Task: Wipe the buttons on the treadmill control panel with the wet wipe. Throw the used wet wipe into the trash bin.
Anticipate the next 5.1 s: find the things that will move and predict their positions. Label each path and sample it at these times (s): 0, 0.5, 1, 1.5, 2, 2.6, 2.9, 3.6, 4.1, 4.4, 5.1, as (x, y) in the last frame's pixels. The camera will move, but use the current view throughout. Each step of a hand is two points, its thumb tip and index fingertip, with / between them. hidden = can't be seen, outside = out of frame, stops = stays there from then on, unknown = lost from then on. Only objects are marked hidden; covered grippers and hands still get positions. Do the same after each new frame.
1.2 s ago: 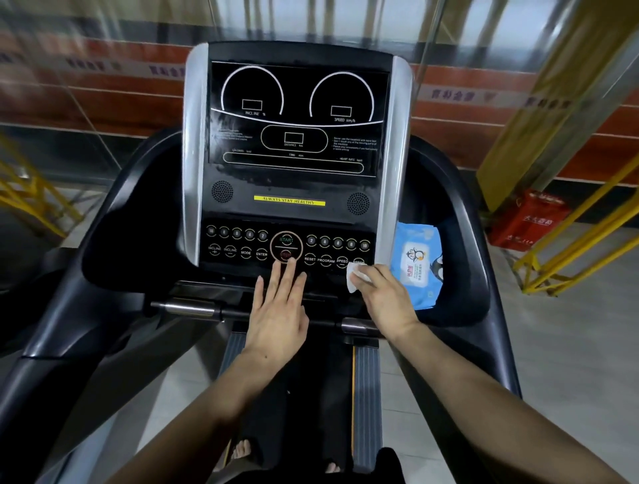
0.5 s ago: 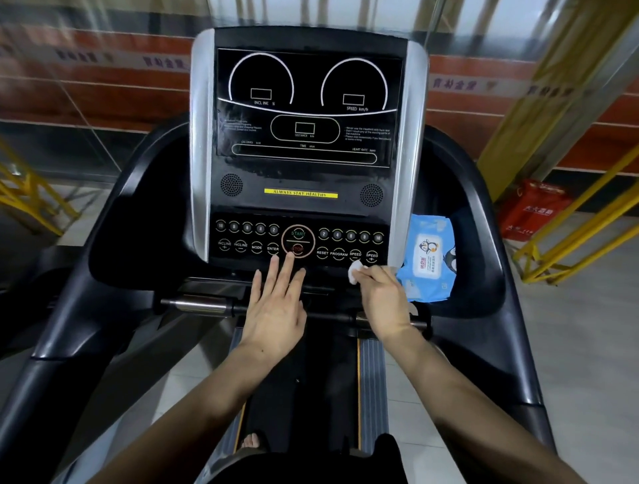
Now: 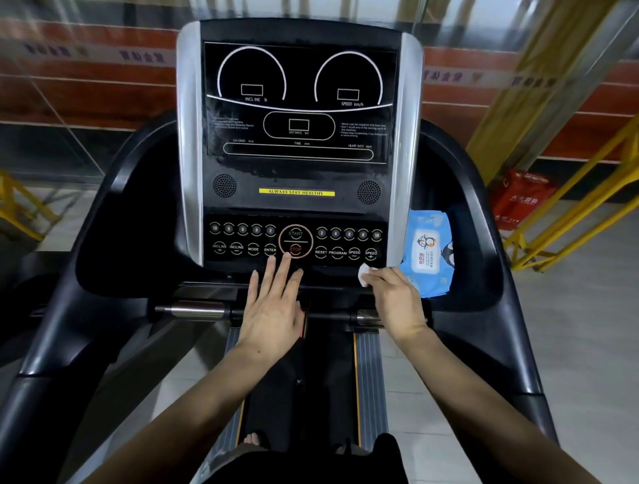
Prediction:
crumpled white wet wipe: (364, 274) (360, 273) (335, 272) (279, 270) (210, 267) (214, 299) (225, 312) outside hidden hidden outside
left hand: (294, 302)/(295, 266) (293, 301)/(295, 267) (278, 298)/(280, 264) (233, 300)/(232, 264) (185, 304)/(182, 268) (172, 322)/(172, 286) (190, 338)/(187, 301) outside unknown
right hand: (381, 296)/(368, 280) (379, 294)/(366, 280) (358, 291)/(341, 282) (304, 287)/(286, 282) (230, 283)/(214, 279) (230, 309)/(215, 309) (234, 319)/(226, 313) outside unknown

